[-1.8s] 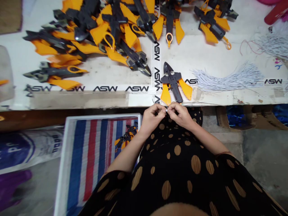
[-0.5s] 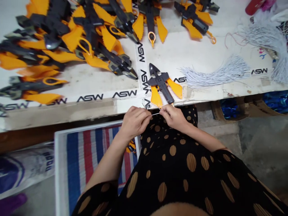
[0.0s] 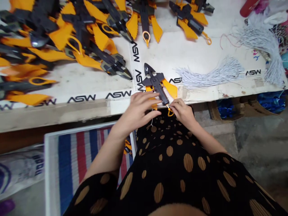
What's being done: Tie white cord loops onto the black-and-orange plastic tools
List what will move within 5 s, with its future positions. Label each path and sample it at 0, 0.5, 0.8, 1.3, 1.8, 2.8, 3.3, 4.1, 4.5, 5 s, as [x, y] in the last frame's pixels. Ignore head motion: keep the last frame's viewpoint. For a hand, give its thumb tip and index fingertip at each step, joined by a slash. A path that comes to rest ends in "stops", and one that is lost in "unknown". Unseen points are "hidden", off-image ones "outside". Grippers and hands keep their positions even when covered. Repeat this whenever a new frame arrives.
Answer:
white cord: [160, 109] [175, 106] [170, 100] [165, 111] [167, 112] [170, 104] [169, 104] [168, 111] [168, 111] [165, 111]
left hand: [160, 113]/[161, 104] [164, 106]/[166, 102] [174, 103]/[174, 99] [162, 100]/[163, 100] [171, 101]/[169, 99] [169, 104]/[166, 108] [169, 108]/[168, 107] [169, 110]/[165, 113] [167, 110]/[165, 112] [162, 112]/[164, 113]
right hand: [171, 107]/[169, 107] [184, 109]/[182, 108] [157, 122]/[154, 120] [167, 121]/[164, 115] [176, 101]/[173, 97] [173, 105]/[171, 105] [170, 107]/[168, 107] [168, 111]/[166, 111] [167, 112]/[167, 113] [166, 112]/[167, 114]

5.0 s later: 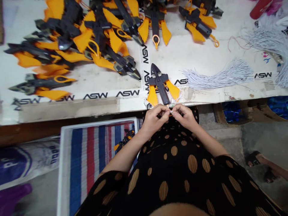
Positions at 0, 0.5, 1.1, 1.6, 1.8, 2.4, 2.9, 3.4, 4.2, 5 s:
black-and-orange plastic toy plane: [160, 83] [160, 83] [160, 83] [160, 84] [154, 89] [122, 144] stops
white cord: [171, 110] [169, 111] [170, 111] [174, 103] [161, 112] hidden hidden hidden hidden hidden
black-and-orange plastic toy plane: [120, 62] [120, 62] [120, 62] [120, 62] [120, 62] [120, 62] [127, 61] [153, 75] [162, 82] [163, 82]
white cord: hidden hidden hidden hidden hidden hidden hidden [199, 89] [180, 107] [182, 109]
left hand: [168, 111]/[169, 113] [168, 111]/[167, 112] [166, 111]/[166, 113] [171, 97]/[164, 85] [153, 106]/[147, 93] [113, 138]/[102, 135] [139, 74]/[132, 63] [136, 64]/[144, 68] [167, 111]/[165, 110] [169, 112]/[165, 109]
right hand: [172, 112]/[172, 114] [170, 112]/[172, 114] [172, 112]/[174, 114] [197, 91]/[197, 89] [198, 90]/[196, 91] [201, 89]/[199, 88] [203, 88]/[203, 88] [203, 90]/[200, 89] [172, 112]/[169, 111] [171, 109]/[169, 109]

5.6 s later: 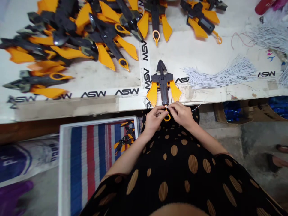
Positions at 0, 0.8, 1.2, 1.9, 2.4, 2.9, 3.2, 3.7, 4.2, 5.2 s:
white cord: [182, 109] [183, 108] [179, 108] [155, 112] [157, 107] [158, 105] [147, 109] [150, 109] [156, 110] [156, 110]
left hand: [169, 112]/[165, 108] [167, 108]/[167, 108] [163, 109]/[164, 111] [153, 111]/[154, 113] [155, 106]/[156, 104] [157, 106]/[158, 105] [137, 108]/[137, 111] [147, 110]/[149, 110] [155, 113]/[156, 112] [154, 111]/[156, 113]
right hand: [170, 108]/[168, 108] [171, 108]/[168, 106] [167, 110]/[164, 105] [158, 113]/[155, 113] [163, 102]/[163, 102] [158, 105]/[158, 103] [160, 105]/[159, 103] [149, 111]/[151, 110] [154, 110]/[157, 111] [158, 112]/[159, 113]

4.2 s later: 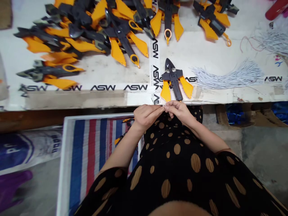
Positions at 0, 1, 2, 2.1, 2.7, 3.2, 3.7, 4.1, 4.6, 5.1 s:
white cord: [164, 107] [164, 107] [162, 107] [162, 107] [164, 110] [186, 104] [185, 95] [173, 111] stops
left hand: [162, 110]/[163, 109] [162, 108]/[163, 110] [159, 107]/[159, 107] [159, 107]/[159, 107] [158, 110]/[159, 111] [184, 105]/[184, 98] [186, 99]/[187, 94] [177, 96]/[178, 96] [177, 96]/[178, 99] [182, 94]/[180, 96]
right hand: [163, 106]/[165, 108] [165, 109]/[166, 110] [163, 107]/[165, 109] [163, 107]/[165, 109] [170, 110]/[168, 110] [192, 103]/[189, 103] [173, 118]/[169, 116] [175, 120]/[171, 117] [181, 117]/[177, 114] [191, 102]/[187, 98]

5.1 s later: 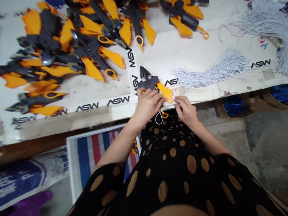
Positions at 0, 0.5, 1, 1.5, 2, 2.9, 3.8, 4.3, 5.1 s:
white cord: [159, 117] [162, 118] [163, 118] [167, 113] [169, 112] [170, 110] [166, 105] [161, 107] [162, 115]
left hand: [164, 99]/[163, 101] [164, 100]/[162, 104] [166, 100]/[165, 104] [167, 99]/[167, 102] [169, 99]/[167, 102] [171, 96]/[170, 94] [165, 106]/[164, 109] [160, 109]/[161, 109] [164, 117]/[159, 118]
right hand: [175, 105]/[172, 101] [174, 102]/[171, 97] [174, 102]/[171, 97] [174, 102]/[171, 98] [173, 102]/[171, 98] [172, 97]/[171, 97] [167, 107]/[167, 106] [160, 110]/[160, 109] [163, 115]/[163, 118]

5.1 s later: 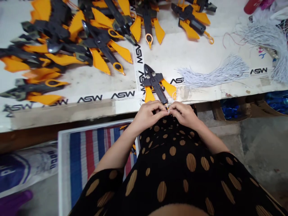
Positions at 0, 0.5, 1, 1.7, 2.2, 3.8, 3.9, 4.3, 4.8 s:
black-and-orange plastic toy plane: [189, 18] [189, 18] [189, 18] [189, 18] [189, 18] [189, 16] [189, 16] [164, 28] [150, 53]
black-and-orange plastic toy plane: [147, 14] [147, 14] [147, 14] [147, 14] [147, 14] [147, 14] [147, 14] [147, 14] [122, 48]
black-and-orange plastic toy plane: [122, 24] [122, 24] [122, 24] [122, 24] [122, 24] [122, 24] [122, 24] [115, 19] [98, 38]
black-and-orange plastic toy plane: [101, 43] [101, 43] [101, 43] [101, 43] [101, 43] [101, 43] [101, 43] [99, 50] [69, 67]
left hand: [170, 112]/[165, 114] [169, 110]/[166, 112] [163, 111]/[164, 114] [162, 112]/[162, 112] [161, 112]/[161, 114] [117, 67]/[107, 49] [123, 35]/[114, 18] [132, 39]/[127, 27] [124, 59]/[117, 50]
right hand: [169, 111]/[168, 113] [167, 113]/[169, 114] [167, 113]/[168, 114] [165, 112]/[168, 113] [169, 115]/[171, 117] [193, 30]/[202, 15] [193, 27]/[199, 19] [171, 44]/[174, 35] [157, 74]/[164, 66]

